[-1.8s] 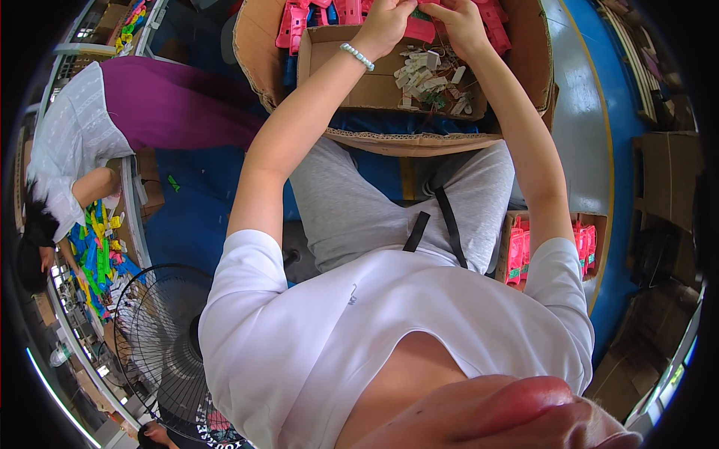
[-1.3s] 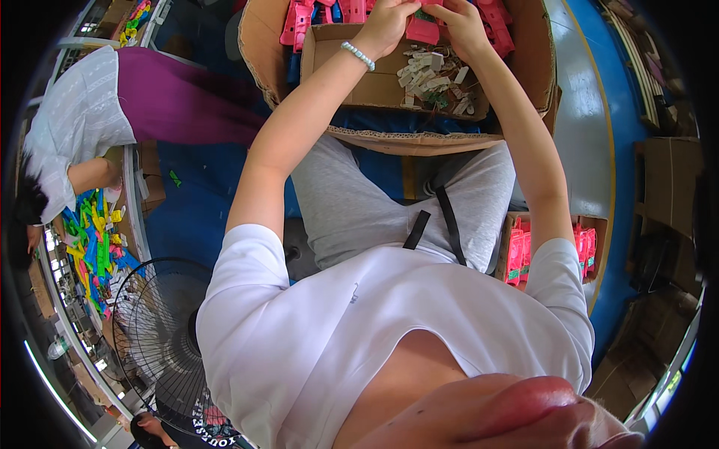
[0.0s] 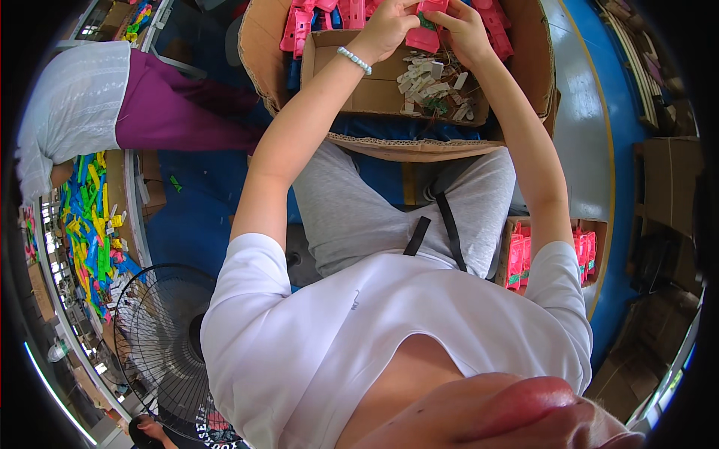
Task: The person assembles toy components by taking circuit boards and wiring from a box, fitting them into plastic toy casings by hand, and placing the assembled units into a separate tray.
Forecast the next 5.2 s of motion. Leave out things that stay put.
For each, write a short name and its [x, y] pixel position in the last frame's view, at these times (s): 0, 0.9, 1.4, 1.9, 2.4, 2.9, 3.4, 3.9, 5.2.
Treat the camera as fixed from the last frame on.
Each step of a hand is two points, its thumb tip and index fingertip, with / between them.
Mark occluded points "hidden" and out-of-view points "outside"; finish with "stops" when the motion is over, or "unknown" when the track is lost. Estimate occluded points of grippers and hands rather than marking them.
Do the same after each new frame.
pink toy casing with green circuit board: [427, 20] [426, 23] [424, 23] [421, 15] [423, 17] [425, 16] [428, 23] [392, 2] [430, 29]
left hand: [418, 22]/outside [416, 19]/[431, 2] [415, 17]/[429, 1] [413, 10]/outside [411, 9]/outside [413, 14]/[424, 0] [419, 22]/[431, 5] outside [440, 28]/[446, 16]
right hand: [429, 10]/outside [428, 14]/outside [426, 13]/outside [442, 8]/outside [435, 11]/outside [438, 11]/outside [431, 18]/outside [422, 37]/[417, 28] [463, 2]/outside

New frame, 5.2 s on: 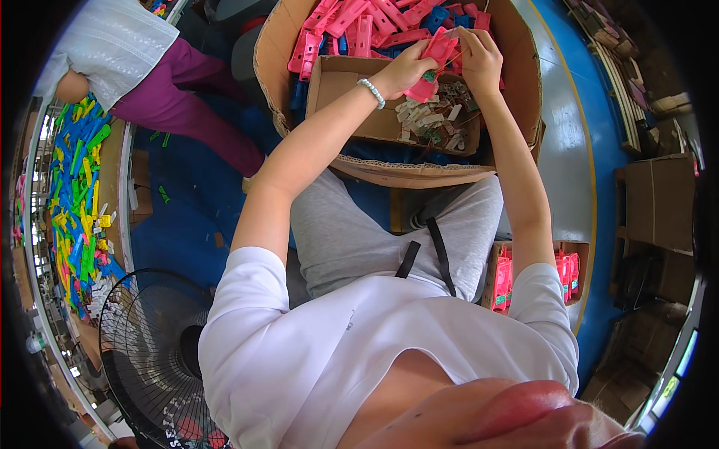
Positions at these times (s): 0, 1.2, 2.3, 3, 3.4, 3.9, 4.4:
pink toy casing with green circuit board: [433, 63] [441, 59] [423, 43] [423, 54] [426, 53] [563, 236] [560, 281]
left hand: [441, 62]/[448, 51] [438, 37]/[453, 62] [426, 39]/[421, 27] [426, 41]/[426, 30] [429, 44]/[427, 26] [445, 100]/[452, 84] [423, 104]/[431, 88]
right hand: [463, 39]/[459, 27] [453, 40]/[455, 30] [423, 33]/[422, 25] [434, 42]/[438, 21] [438, 41]/[438, 33] [589, 240]/[593, 235] [572, 283]/[588, 275]

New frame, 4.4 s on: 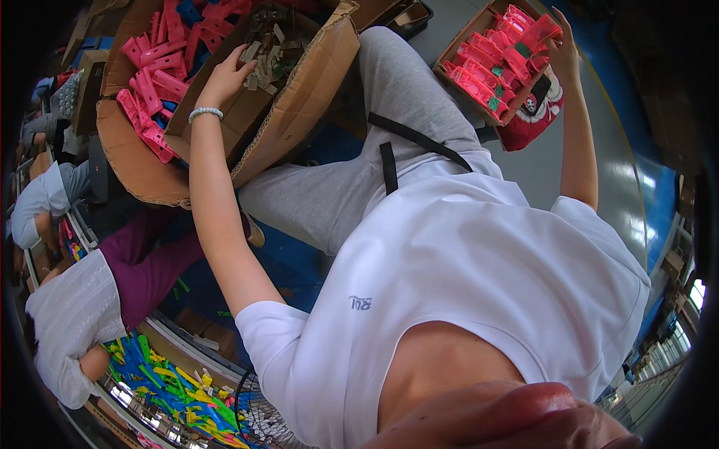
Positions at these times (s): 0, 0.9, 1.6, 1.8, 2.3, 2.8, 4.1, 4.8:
pink toy casing with green circuit board: [530, 44] [514, 52] hidden hidden hidden hidden hidden hidden
small green circuit board with wires: hidden hidden hidden hidden [190, 35] [183, 50] [218, 41] [227, 38]
left hand: [254, 60]/[247, 45] [247, 61]/[241, 47] [260, 84]/[262, 77] [231, 60]/[230, 56] [199, 43]/[197, 32] [189, 54]/[180, 41] [206, 43]/[206, 43] [221, 42]/[224, 40]
right hand: [541, 35]/[545, 16] [519, 86]/[523, 77] [497, 40]/[500, 32] outside [188, 31]/[184, 38] [232, 51]/[227, 50] [221, 32]/[219, 34] [229, 40]/[230, 41]

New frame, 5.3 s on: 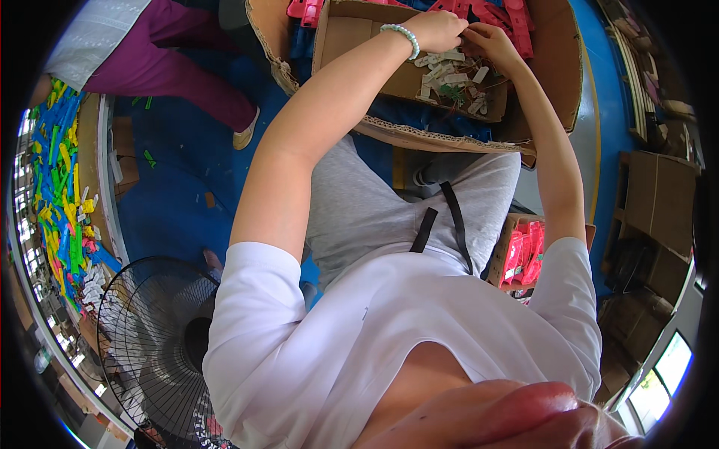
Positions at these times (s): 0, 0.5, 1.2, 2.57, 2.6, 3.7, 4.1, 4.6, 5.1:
small green circuit board with wires: hidden hidden hidden [466, 24] [465, 23] [464, 17] [468, 16] [464, 5] [467, 8]
left hand: [458, 37]/[459, 28] [456, 36]/[452, 31] [455, 35]/[454, 31] [461, 24]/[457, 22] [463, 23]/[458, 22] [459, 16]/[449, 18] [464, 11]/[458, 10] [464, 8]/[460, 4] outside
right hand: [462, 29]/[456, 30] [459, 31]/[455, 31] [459, 32]/[455, 32] [469, 26]/[461, 23] [470, 26]/[462, 22] [473, 20]/[467, 13] [476, 19]/[470, 12] [474, 9]/[464, 2] [477, 7]/[474, 5]

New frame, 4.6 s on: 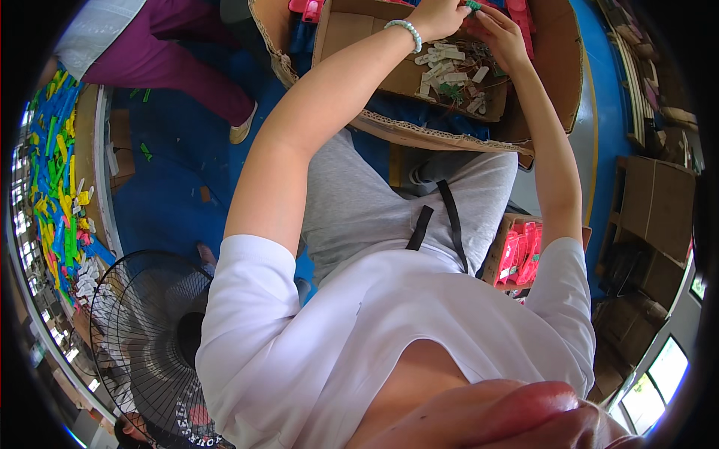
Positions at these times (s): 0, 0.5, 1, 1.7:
right hand: [482, 10]/[472, 3] [486, 8]/[482, 6] [494, 5]/outside [492, 9]/[487, 7]

